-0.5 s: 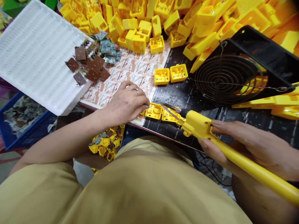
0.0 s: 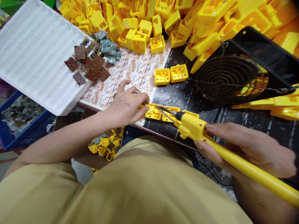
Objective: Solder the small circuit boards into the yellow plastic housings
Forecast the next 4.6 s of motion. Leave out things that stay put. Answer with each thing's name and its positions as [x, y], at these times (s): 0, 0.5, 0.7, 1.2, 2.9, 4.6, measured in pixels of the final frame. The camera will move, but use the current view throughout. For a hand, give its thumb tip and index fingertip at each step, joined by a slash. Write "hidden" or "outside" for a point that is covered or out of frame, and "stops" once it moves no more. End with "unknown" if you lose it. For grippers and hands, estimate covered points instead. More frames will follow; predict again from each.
yellow soldering gun: [192, 127] [182, 126] [196, 128] [182, 133] [188, 130] [185, 102]
yellow plastic housing: [191, 115] [191, 115] [191, 115] [191, 115] [191, 115] [172, 116]
left hand: [147, 107]/[145, 105] [145, 105]/[143, 108] [144, 109]/[143, 111] [145, 112]/[143, 113] [146, 105]/[144, 108] [149, 120]/[161, 106]
right hand: [197, 140]/[202, 128] [188, 138]/[190, 131] [200, 141]/[206, 130] [184, 143]/[195, 145] [191, 144]/[196, 141] [171, 122]/[169, 115]

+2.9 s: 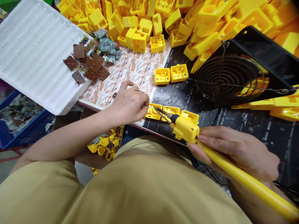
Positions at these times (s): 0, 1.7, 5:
yellow soldering gun: [187, 130] [185, 102] [198, 137]
yellow plastic housing: [154, 111] [153, 113] [121, 99]
yellow plastic housing: [171, 113] [165, 113] [165, 112]
yellow plastic housing: [190, 117] [173, 116] [185, 116]
small brown circuit board: hidden [121, 101] [117, 94]
left hand: [146, 105]/[144, 107] [149, 120]/[161, 106] [157, 112]/[153, 113]
right hand: [191, 144]/[196, 142] [170, 122]/[169, 115] [206, 154]/[214, 156]

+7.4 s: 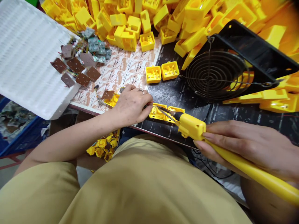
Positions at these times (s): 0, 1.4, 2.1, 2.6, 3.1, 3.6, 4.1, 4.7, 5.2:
yellow soldering gun: [192, 127] [204, 122] [201, 135] [191, 134] [207, 128] [226, 121] [209, 113] [185, 100] [196, 103]
yellow plastic housing: [158, 111] [158, 111] [158, 111] [158, 111] [158, 111] [158, 111] [158, 111] [87, 136] hidden
yellow plastic housing: [176, 113] [176, 113] [176, 113] [176, 113] [176, 113] [176, 113] [176, 113] [166, 116] [173, 115]
yellow plastic housing: [170, 70] [170, 70] [170, 70] [170, 70] [170, 70] [170, 70] [170, 70] [170, 70] [168, 80]
small brown circuit board: hidden hidden hidden hidden hidden hidden [137, 114] [74, 114] hidden
left hand: [151, 105]/[148, 105] [152, 105]/[148, 105] [150, 110]/[146, 113] [150, 111]/[146, 113] [148, 110]/[145, 111] [148, 109]/[145, 111] [148, 104]/[150, 98] [91, 137]/[95, 126] [161, 88]/[173, 78]
right hand: [200, 143]/[201, 143] [214, 139]/[211, 132] [210, 147]/[209, 138] [201, 146]/[205, 145] unknown

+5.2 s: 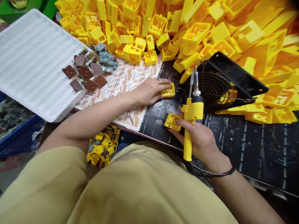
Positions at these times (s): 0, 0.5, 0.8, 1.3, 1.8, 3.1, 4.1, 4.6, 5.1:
yellow soldering gun: [193, 112] [192, 110] [194, 113] [172, 112] [181, 114] [182, 96] [169, 99] [171, 117] [173, 136]
yellow plastic housing: [173, 122] [174, 122] [175, 128] [158, 123] [172, 129] hidden hidden [176, 125] [176, 125]
yellow plastic housing: hidden hidden hidden [134, 115] [145, 119] stops
yellow plastic housing: [168, 91] [158, 125] [159, 129] [160, 126] [161, 123] hidden [159, 122] stops
small green circuit board: hidden hidden hidden hidden hidden [153, 122] [118, 122] hidden hidden
left hand: [162, 98]/[173, 90] [162, 133]/[158, 114] [149, 128]/[173, 116] [135, 120]/[142, 110] [84, 61]/[89, 63] [142, 113]/[149, 116] [130, 115]/[134, 117] [138, 112]/[138, 114] [139, 113]/[138, 114]
right hand: [173, 130]/[176, 123] [174, 130]/[175, 121] [176, 133]/[177, 125] [161, 130]/[159, 124] [166, 130]/[166, 123] [157, 124]/[168, 111] [147, 129]/[151, 114] unknown

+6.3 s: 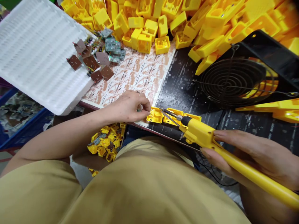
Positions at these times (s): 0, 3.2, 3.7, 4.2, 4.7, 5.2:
yellow soldering gun: [200, 134] [220, 112] [217, 123] [215, 133] [190, 138] [205, 135]
small green circuit board: [140, 108] [138, 122] stops
left hand: [145, 112]/[147, 114] [143, 103]/[145, 101] [146, 113]/[146, 113] [146, 116]/[144, 117] [146, 118]/[144, 118] [145, 117]/[142, 116]
right hand: [202, 148]/[211, 130] [197, 137]/[195, 130] unknown

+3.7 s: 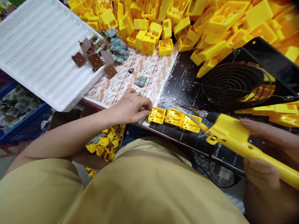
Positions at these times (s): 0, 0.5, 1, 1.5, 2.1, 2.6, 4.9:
yellow soldering gun: [219, 123] [217, 132] [191, 137] [207, 134] [201, 134] [204, 135] hidden
left hand: [149, 112]/[148, 112] [148, 115]/[146, 116] [148, 117]/[146, 117] [147, 116]/[144, 115] [149, 115]/[145, 114] [147, 114]/[146, 116] [150, 69]/[148, 72]

